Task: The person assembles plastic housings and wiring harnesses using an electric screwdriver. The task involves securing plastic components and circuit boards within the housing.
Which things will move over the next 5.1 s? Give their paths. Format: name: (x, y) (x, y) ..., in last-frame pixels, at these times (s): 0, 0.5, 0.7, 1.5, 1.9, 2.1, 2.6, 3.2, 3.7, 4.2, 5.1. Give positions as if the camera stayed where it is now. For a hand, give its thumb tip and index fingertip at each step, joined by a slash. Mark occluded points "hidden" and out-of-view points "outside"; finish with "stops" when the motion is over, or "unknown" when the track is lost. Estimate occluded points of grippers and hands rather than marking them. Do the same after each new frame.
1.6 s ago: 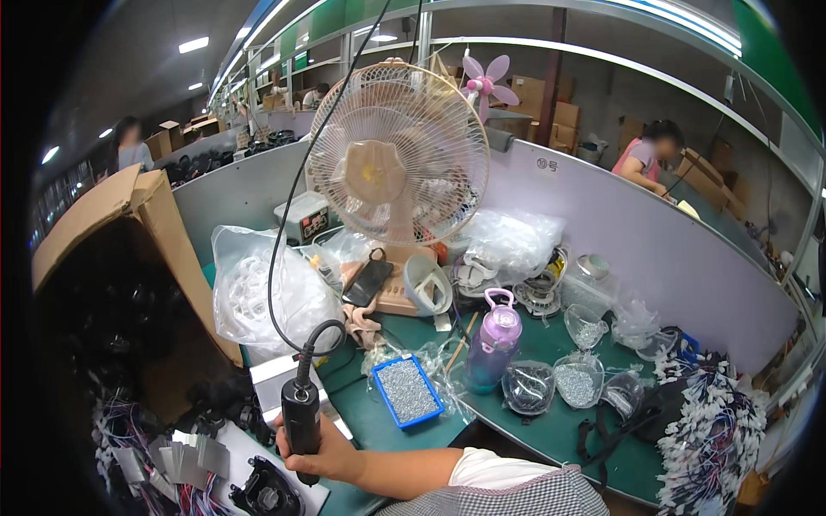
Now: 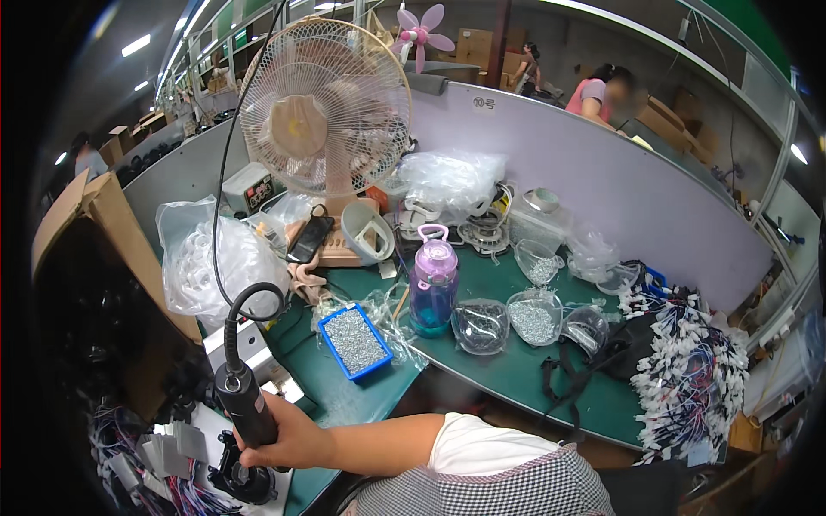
black electric screwdriver: (248, 410) (254, 402) (249, 394) (239, 381) (228, 385) (253, 378) (246, 368) (265, 377) (261, 381) (251, 380) (247, 385)
LED circuit board with wires: hidden hidden hidden hidden hidden outside outside outside outside outside (203, 514)
right hand: (245, 465)/(230, 408) (242, 447)/(235, 399) (238, 438)/(234, 390) (223, 420)/(220, 379) (218, 428)/(213, 388) (234, 432)/(223, 393) (256, 408)/(234, 336) (290, 393)/(238, 341) (280, 393)/(235, 346) (269, 391)/(230, 352) (271, 399)/(222, 358)

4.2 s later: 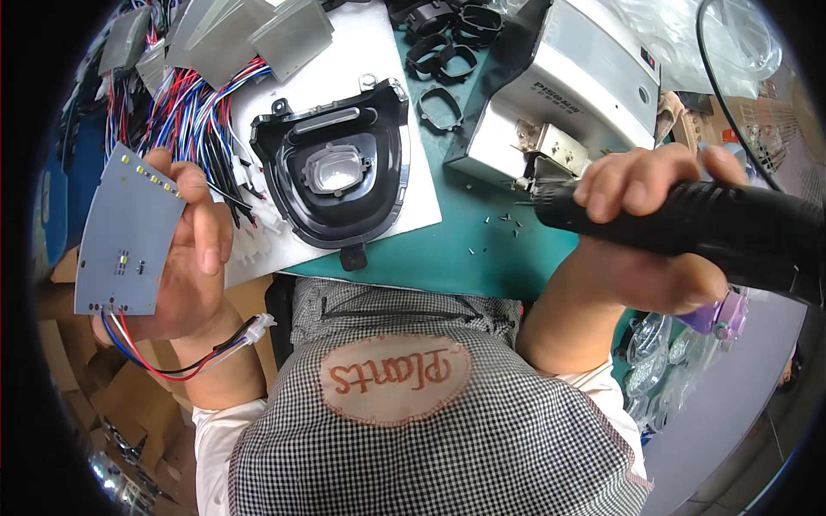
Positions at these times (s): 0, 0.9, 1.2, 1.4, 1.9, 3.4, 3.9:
black electric screwdriver: (690, 226) (689, 230) (676, 222) (653, 205) (563, 122) (726, 233) (718, 240)
black plastic lamp housing: (334, 170) (334, 170) (334, 170) (359, 164) (377, 154) (409, 178) (411, 176)
LED circuit board with wires: (126, 235) (169, 218) (308, 201) (310, 178) (334, 161) (368, 170) (369, 172)
left hand: (98, 348)/(165, 141) (123, 311)/(204, 130) (313, 242)/(304, 150) (318, 211)/(298, 128) (343, 198)/(328, 117) (366, 208)/(363, 123) (366, 207)/(361, 127)
right hand: (714, 346)/(721, 143) (710, 373)/(736, 150) (726, 384)/(764, 145) (728, 399)/(766, 110) (713, 373)/outside (763, 352)/(782, 168) (752, 345)/(767, 173)

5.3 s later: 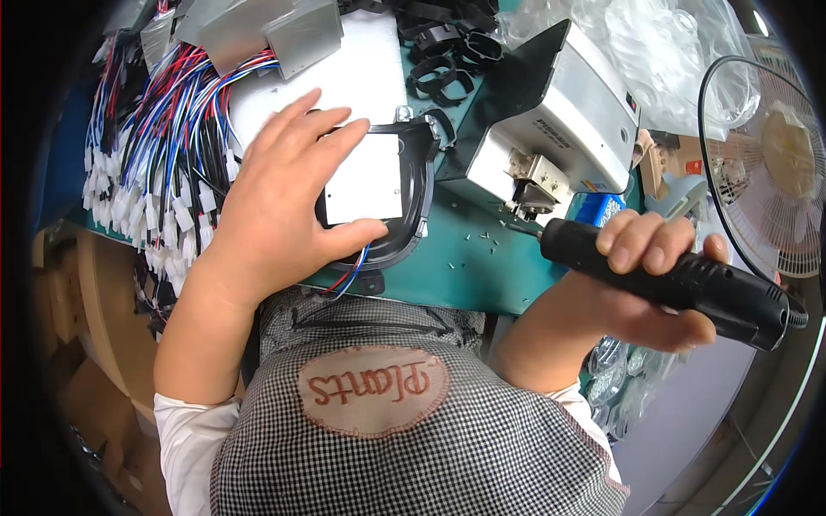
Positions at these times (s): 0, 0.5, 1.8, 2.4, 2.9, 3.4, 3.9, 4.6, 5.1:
black electric screwdriver: (665, 275) (670, 300) (501, 222) (411, 228) (426, 244) (678, 273) (629, 236) (613, 219) (640, 200)
black plastic lamp housing: (405, 191) (355, 172) (383, 180) (367, 170) (366, 173) (78, 263) hidden hidden hidden
LED circuit board with wires: (365, 179) (358, 172) (372, 170) (364, 166) (367, 168) (82, 264) hidden hidden hidden
left hand: (357, 220)/(360, 125) (453, 266)/(445, 267) (350, 230)/(342, 135) (352, 232)/(339, 142) (359, 229)/(343, 138) (84, 299)/(78, 283) (99, 305)/(100, 300) unknown
right hand: (696, 365)/(729, 236) (723, 406)/(764, 264) (472, 405)/(535, 88) (380, 398)/(319, 124) (394, 378)/(395, 103) (719, 371)/(745, 230) (686, 313)/(668, 177) (602, 279)/(583, 178) (608, 239)/(606, 162)

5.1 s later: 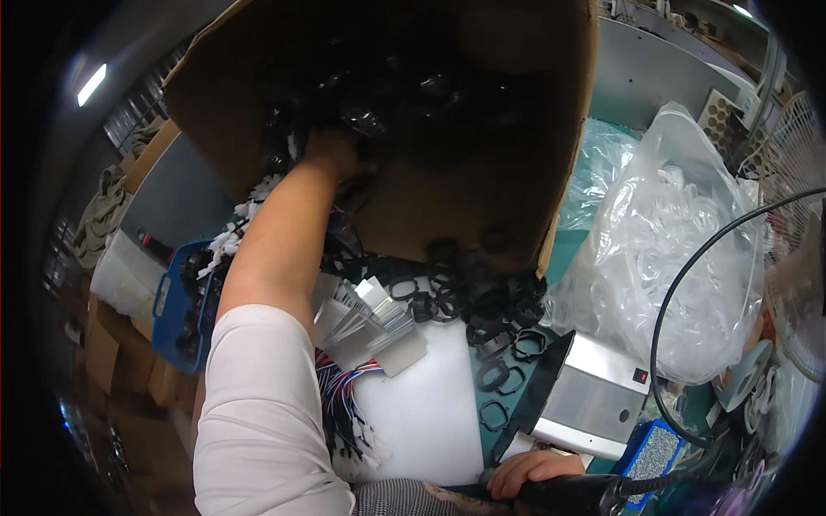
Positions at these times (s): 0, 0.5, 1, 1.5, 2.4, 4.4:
black electric screwdriver: (568, 495) (565, 501) outside outside outside (584, 509)
black plastic lamp housing: hidden (348, 158) (424, 433) (423, 449) stops
clear plastic lens: hidden hidden hidden hidden (505, 370) (419, 451)
left hand: (371, 165)/(357, 131) (348, 192)/(328, 158) (389, 485)/(393, 475) (633, 345)/(654, 325) (506, 354)/(520, 335) (492, 349)/(482, 330)
right hand: outside/(546, 476) outside/(551, 477) outside/(597, 488) outside outside/(620, 491) outside/(621, 472)

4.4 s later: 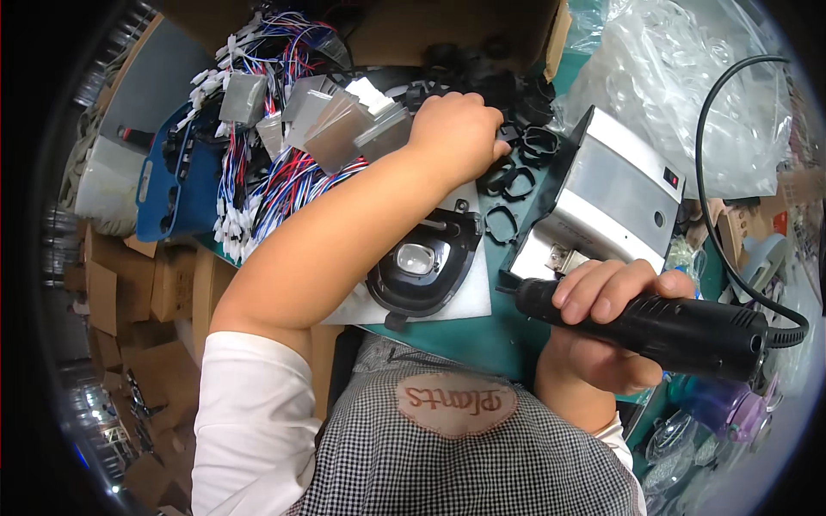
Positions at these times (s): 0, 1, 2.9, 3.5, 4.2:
black electric screwdriver: (641, 325) (626, 318) (681, 362) (667, 359) (554, 329)
black plastic lamp housing: (421, 262) (421, 262) (421, 262) (421, 262) (437, 260)
LED circuit board with wires: hidden hidden hidden (302, 240) (411, 250)
left hand: (501, 149)/(489, 129) (395, 274)/(397, 268) unknown
right hand: (651, 401)/(682, 270) (655, 406)/(684, 251) (689, 460)/(755, 316) (657, 443)/(727, 309) (592, 466)/(612, 259)

